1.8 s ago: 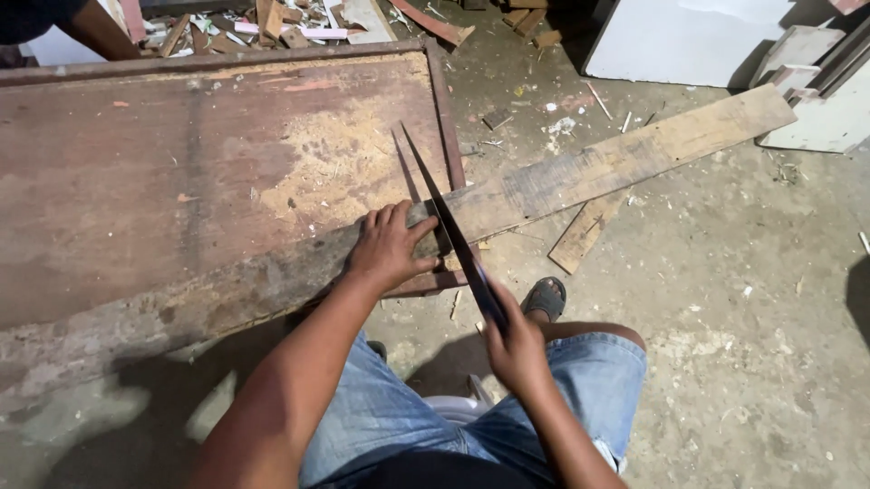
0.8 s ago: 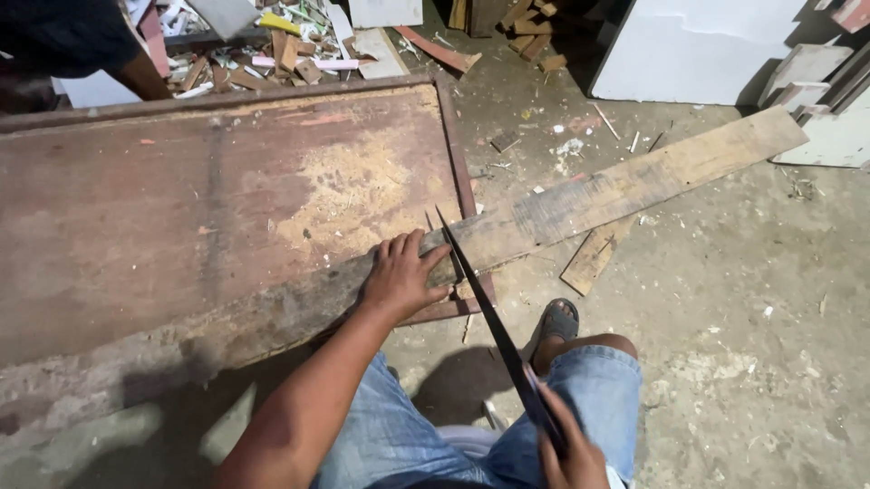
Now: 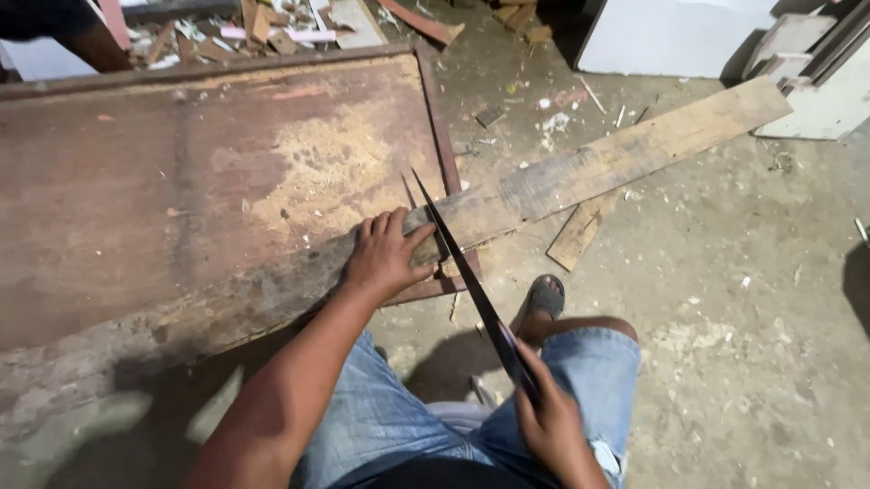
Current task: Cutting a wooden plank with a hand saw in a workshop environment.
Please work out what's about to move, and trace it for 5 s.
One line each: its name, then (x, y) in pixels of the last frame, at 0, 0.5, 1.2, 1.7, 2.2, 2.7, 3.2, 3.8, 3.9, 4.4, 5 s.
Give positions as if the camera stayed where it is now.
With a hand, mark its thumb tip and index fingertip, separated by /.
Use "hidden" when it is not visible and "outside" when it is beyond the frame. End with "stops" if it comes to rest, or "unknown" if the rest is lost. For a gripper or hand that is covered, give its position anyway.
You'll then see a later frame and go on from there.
hand saw with blue and black handle: (476, 291) (431, 194) (445, 229) (487, 310) (422, 186) (487, 313) (443, 232) (429, 205) (430, 204) (468, 275) (486, 313)
right hand: (516, 390)/(511, 339) (461, 271)/(462, 229) (483, 314)/(483, 272) (533, 412)/(536, 367) (456, 260)/(454, 218) (535, 424)/(534, 375) (481, 320)/(477, 272) (460, 280)/(457, 235) (461, 275)/(458, 232) (512, 377)/(510, 328) (534, 425)/(536, 381)

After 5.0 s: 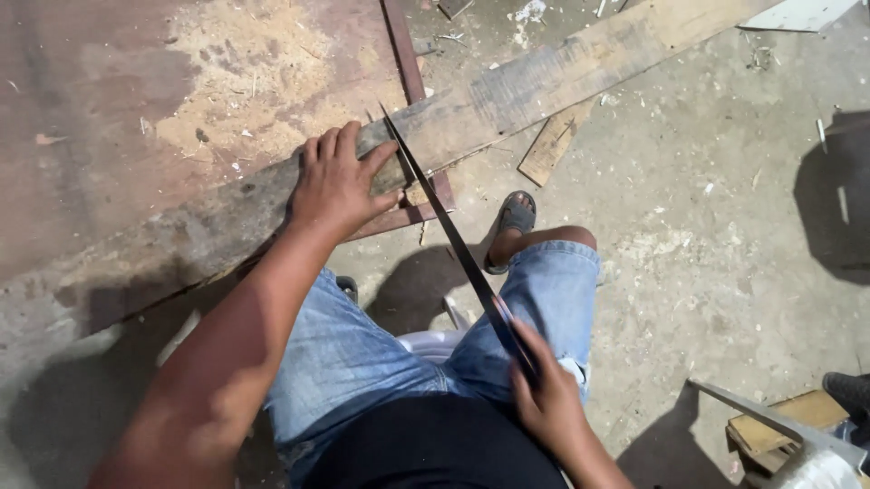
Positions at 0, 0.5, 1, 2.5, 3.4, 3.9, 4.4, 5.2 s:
hand saw with blue and black handle: (458, 246) (377, 92) (446, 226) (461, 257) (460, 252) (398, 136) (399, 145) (409, 160)
left hand: (397, 197)/(391, 145) (385, 194)/(378, 154) (397, 197)/(374, 148) (395, 200)/(368, 157) (394, 197)/(393, 148) stops
right hand: (512, 360)/(514, 317) (420, 191)/(414, 136) (499, 339)/(497, 290) (516, 372)/(513, 321) (516, 368)/(517, 325) (444, 245)/(438, 191) (442, 250)/(436, 197) (456, 265)/(456, 213)

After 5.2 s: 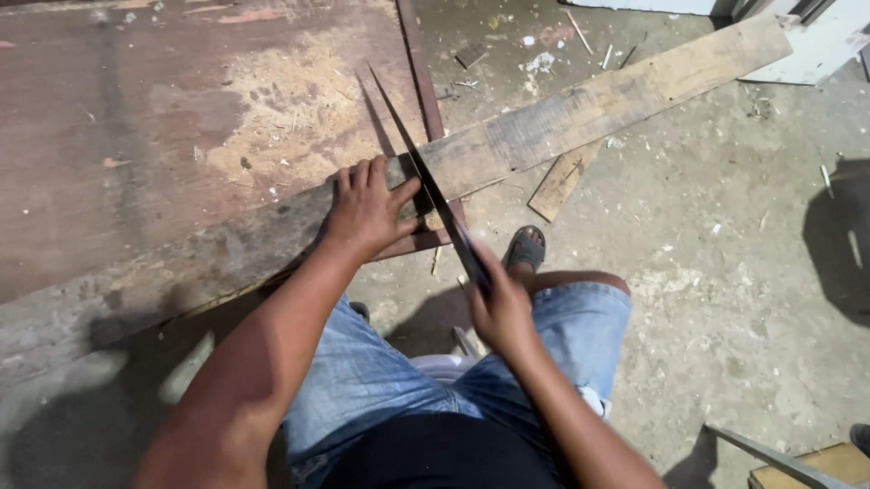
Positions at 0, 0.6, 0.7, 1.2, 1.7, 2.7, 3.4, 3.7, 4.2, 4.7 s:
hand saw with blue and black handle: (431, 190) (470, 271) (457, 243) (462, 254) (407, 132) (440, 209) (413, 156) (474, 280) (402, 132) (403, 132)
right hand: (471, 287)/(472, 238) (515, 382)/(510, 328) (493, 338)/(490, 287) (510, 364)/(509, 314) (443, 221)/(439, 171) (476, 304)/(474, 255) (447, 246)/(442, 196) (521, 387)/(523, 341) (438, 214)/(435, 164) (435, 219)/(433, 166)

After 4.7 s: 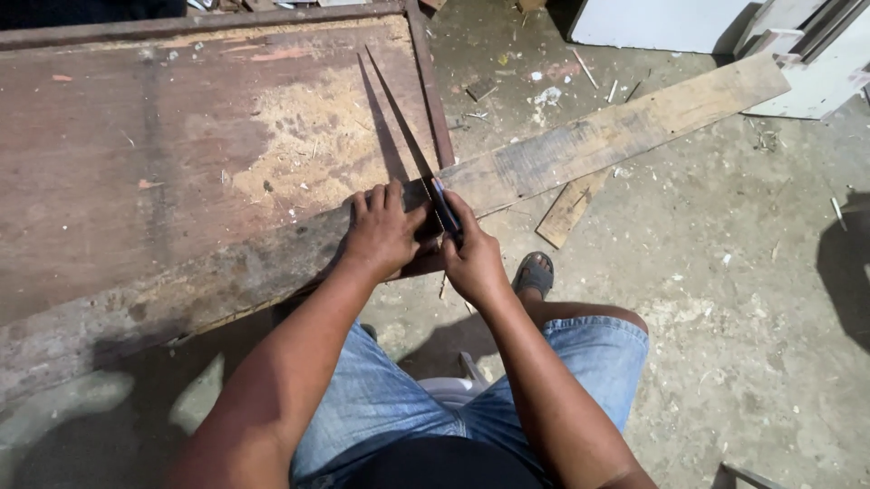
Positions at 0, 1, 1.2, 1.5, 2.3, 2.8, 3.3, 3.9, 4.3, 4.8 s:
hand saw with blue and black handle: (417, 158) (424, 158) (425, 160) (436, 190) (422, 166) (464, 265) (451, 227) (422, 163) (481, 299) (423, 173)
right hand: (446, 239)/(445, 189) (446, 242)/(456, 187) (452, 231)/(460, 186) (459, 266)/(462, 239) (456, 248)/(456, 213) (504, 363)/(504, 325) (481, 318)/(485, 280) (448, 244)/(450, 212) (522, 402)/(524, 363) (459, 255)/(456, 221)

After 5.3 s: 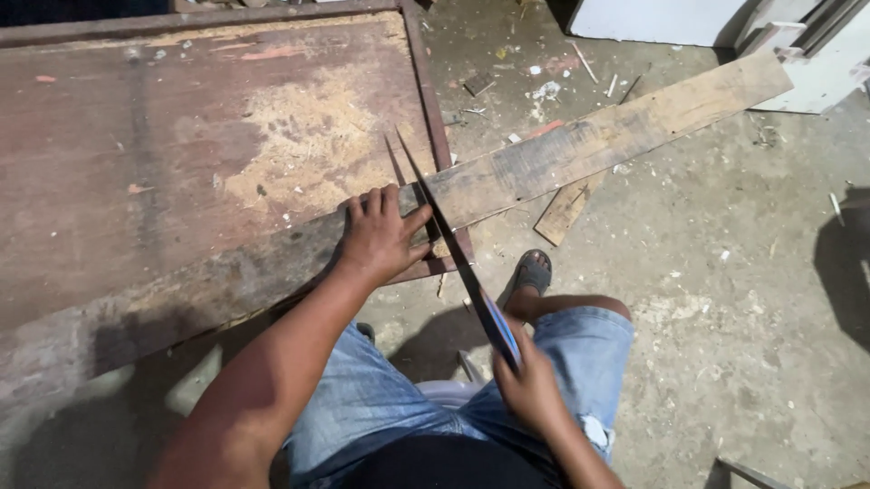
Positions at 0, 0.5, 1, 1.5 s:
hand saw with blue and black handle: (458, 255) (464, 269) (422, 176) (472, 288)
right hand: (496, 355)/(497, 320) (501, 366)/(501, 322) (446, 258)/(452, 226) (511, 390)/(509, 350)

